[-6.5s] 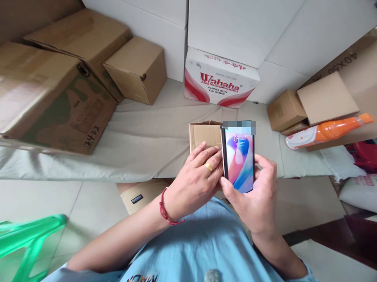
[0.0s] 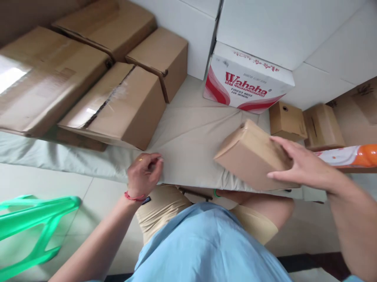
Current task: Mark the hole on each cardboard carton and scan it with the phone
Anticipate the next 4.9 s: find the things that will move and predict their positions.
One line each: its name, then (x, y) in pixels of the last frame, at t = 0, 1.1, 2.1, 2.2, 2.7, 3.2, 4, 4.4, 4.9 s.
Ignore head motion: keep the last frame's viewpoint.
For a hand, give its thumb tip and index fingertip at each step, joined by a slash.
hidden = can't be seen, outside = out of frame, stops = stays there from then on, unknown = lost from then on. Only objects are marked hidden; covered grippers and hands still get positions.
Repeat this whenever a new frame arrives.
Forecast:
tan carton with large corner hole: (254, 157) (225, 188) (227, 168) (228, 165) (240, 158) (233, 170) (215, 170) (226, 169) (248, 173)
left hand: (161, 160)/(162, 155) (206, 237)/(211, 182) (190, 186)/(184, 163) (193, 185)/(183, 160) (169, 181)/(183, 159) (206, 188)/(195, 172) (178, 178)/(174, 168) (204, 215)/(217, 197) (243, 214)/(256, 214)

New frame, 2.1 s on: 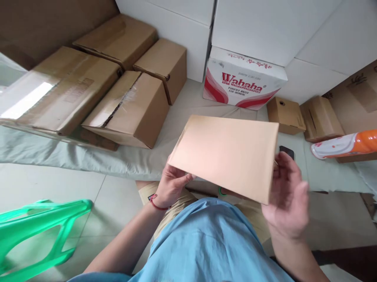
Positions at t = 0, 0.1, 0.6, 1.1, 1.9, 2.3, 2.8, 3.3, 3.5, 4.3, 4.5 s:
black and clear pen: hidden hidden hidden (252, 138) hidden hidden hidden hidden (326, 132) (297, 132) (294, 132)
tan carton with large corner hole: (227, 156) (228, 154) (238, 147) (233, 160) (216, 159) (226, 157) (246, 158) (245, 154) (245, 156) (239, 154) (239, 154)
left hand: (195, 175)/(188, 157) (197, 174)/(187, 153) (176, 168)/(187, 151) (209, 176)/(199, 164) (183, 168)/(180, 161) (209, 197)/(217, 170) (244, 193)/(255, 192) (258, 177)/(259, 171) (259, 178)/(262, 155) (259, 175)/(263, 153) (260, 174)/(263, 153)
right hand: (301, 181)/(279, 158) (302, 167)/(272, 155) (262, 174)/(273, 158) (261, 174)/(257, 164) (261, 197)/(258, 179) (247, 172)/(239, 178) unknown

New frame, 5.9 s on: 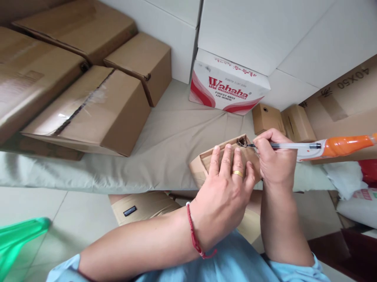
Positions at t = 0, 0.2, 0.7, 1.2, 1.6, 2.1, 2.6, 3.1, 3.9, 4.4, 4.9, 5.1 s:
black and clear pen: (286, 146) (283, 145) (283, 145) (290, 137) (278, 133) (275, 131) (277, 132) (276, 131) (274, 131) (272, 129) (347, 168) (300, 163)
tan carton with large corner hole: (225, 164) (225, 164) (226, 164) (225, 164) (224, 164) (224, 164) (225, 164) (224, 164) (225, 164) (224, 164) (230, 164) (234, 168)
left hand: (245, 186)/(249, 164) (245, 186)/(249, 163) (245, 186)/(249, 164) (246, 187)/(249, 164) (247, 187)/(249, 163) (247, 187)/(249, 162) (247, 187)/(249, 163) (248, 188)/(249, 163) (248, 187)/(249, 163) (248, 187)/(249, 163) (249, 189)/(244, 174) (269, 221)/(246, 191)
right hand: (258, 141)/(256, 147) (257, 142)/(255, 148) (259, 134)/(258, 134) (258, 136)/(257, 137) (256, 138)/(251, 144) (254, 137)/(250, 143) (254, 137)/(251, 143) (255, 137)/(251, 142) (254, 132)/(250, 138) (252, 132)/(251, 138) (295, 136)/(289, 136) (277, 150)/(273, 147)

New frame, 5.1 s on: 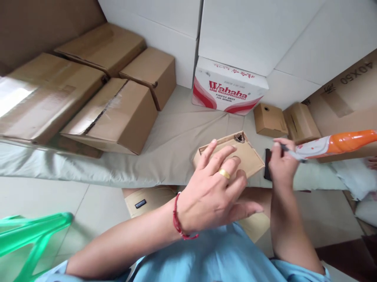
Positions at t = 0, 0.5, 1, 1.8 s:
black and clear pen: (292, 154) (261, 158) (244, 160) (244, 160)
black smartphone: (269, 164) (275, 162) (273, 163) (249, 153)
tan carton with large corner hole: (230, 159) (224, 160) (199, 136) (203, 140)
left hand: (261, 204)/(241, 180) (224, 199)/(199, 149) (212, 170)/(186, 153) (212, 164)/(214, 155)
right hand: (276, 145)/(273, 143) (264, 163)/(278, 156) (263, 167)/(277, 169) (228, 171)/(253, 150)

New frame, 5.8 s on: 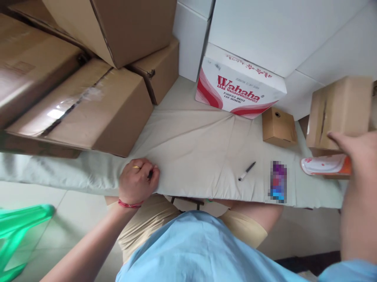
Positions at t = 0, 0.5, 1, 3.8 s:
long flat taped carton: (339, 114) (268, 172) (233, 188) (267, 224)
left hand: (156, 166)/(154, 172) (176, 180)/(173, 172) (180, 182)/(186, 173) (178, 189)/(200, 166)
right hand: (323, 132)/(352, 137) (252, 193)/(250, 174) unknown

